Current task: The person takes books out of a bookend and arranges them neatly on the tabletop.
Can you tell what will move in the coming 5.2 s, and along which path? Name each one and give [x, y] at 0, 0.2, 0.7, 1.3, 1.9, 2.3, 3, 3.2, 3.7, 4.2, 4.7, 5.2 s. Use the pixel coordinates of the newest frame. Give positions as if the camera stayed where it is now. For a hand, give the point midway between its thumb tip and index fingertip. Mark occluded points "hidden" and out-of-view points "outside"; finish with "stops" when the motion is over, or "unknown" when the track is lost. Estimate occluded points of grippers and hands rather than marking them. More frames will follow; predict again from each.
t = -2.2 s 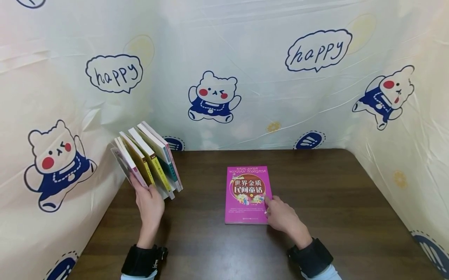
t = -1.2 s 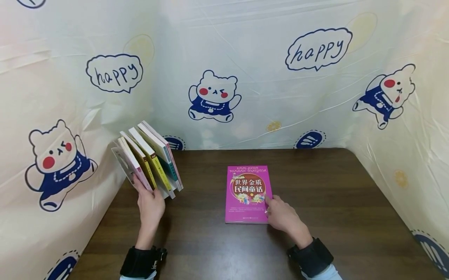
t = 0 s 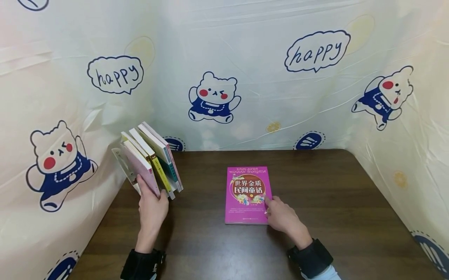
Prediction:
light pink illustrated storybook: [142, 169] [140, 169] [139, 170] [137, 171] [136, 171] [135, 171] [132, 171] [132, 171] [132, 171] [131, 172] [130, 172] [130, 178]
left hand: [142, 182] [141, 185] [139, 184] [136, 184] [135, 184] [136, 184] [133, 184] [132, 185] [133, 185] [132, 186] [133, 189] [136, 195]

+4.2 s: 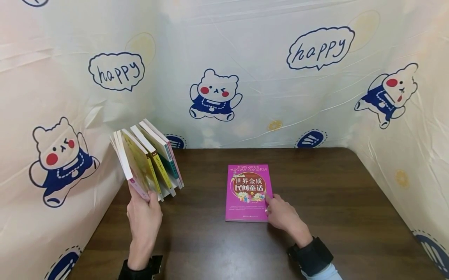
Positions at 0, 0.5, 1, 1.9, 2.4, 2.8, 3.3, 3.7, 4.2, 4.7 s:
light pink illustrated storybook: [133, 169] [132, 170] [131, 175] [136, 182] [141, 184] [147, 184] [153, 183] [160, 182] [169, 181] [175, 180]
left hand: [133, 183] [134, 186] [137, 192] [143, 204] [146, 207] [151, 208] [156, 207] [161, 205] [168, 203] [169, 198]

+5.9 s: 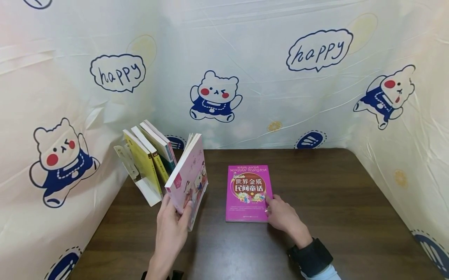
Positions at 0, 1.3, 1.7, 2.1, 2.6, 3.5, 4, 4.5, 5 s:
light pink illustrated storybook: [188, 180] [196, 180] [197, 179] [200, 178] [207, 177] [214, 177] [217, 181] stops
left hand: [181, 195] [187, 194] [186, 190] [187, 187] [189, 184] [195, 181] stops
right hand: [259, 206] [253, 201] [248, 196] [245, 192] [240, 188] [233, 176] [233, 178] stops

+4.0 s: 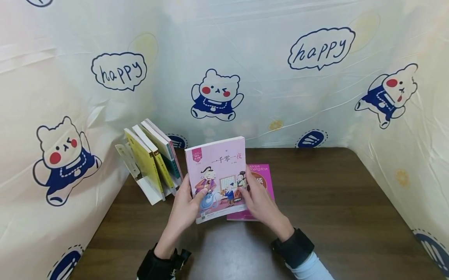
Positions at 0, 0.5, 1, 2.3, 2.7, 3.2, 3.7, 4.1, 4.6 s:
light pink illustrated storybook: [218, 180] [217, 179] [218, 179] [226, 181] [228, 181] [231, 180] [234, 181] [238, 183] [241, 183]
left hand: [198, 180] [195, 179] [196, 177] [199, 174] [201, 175] [202, 174] [207, 174] [211, 175] [214, 178]
right hand: [234, 177] [236, 178] [235, 180] [240, 181] [242, 182] [243, 182] [247, 183] [251, 184] [253, 184]

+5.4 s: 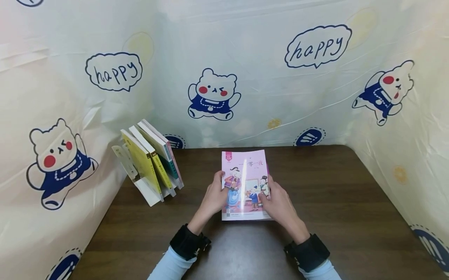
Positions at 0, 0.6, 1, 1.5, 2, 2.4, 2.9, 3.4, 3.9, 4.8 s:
left hand: [220, 179] [225, 184] [226, 184] [228, 187] [228, 188] stops

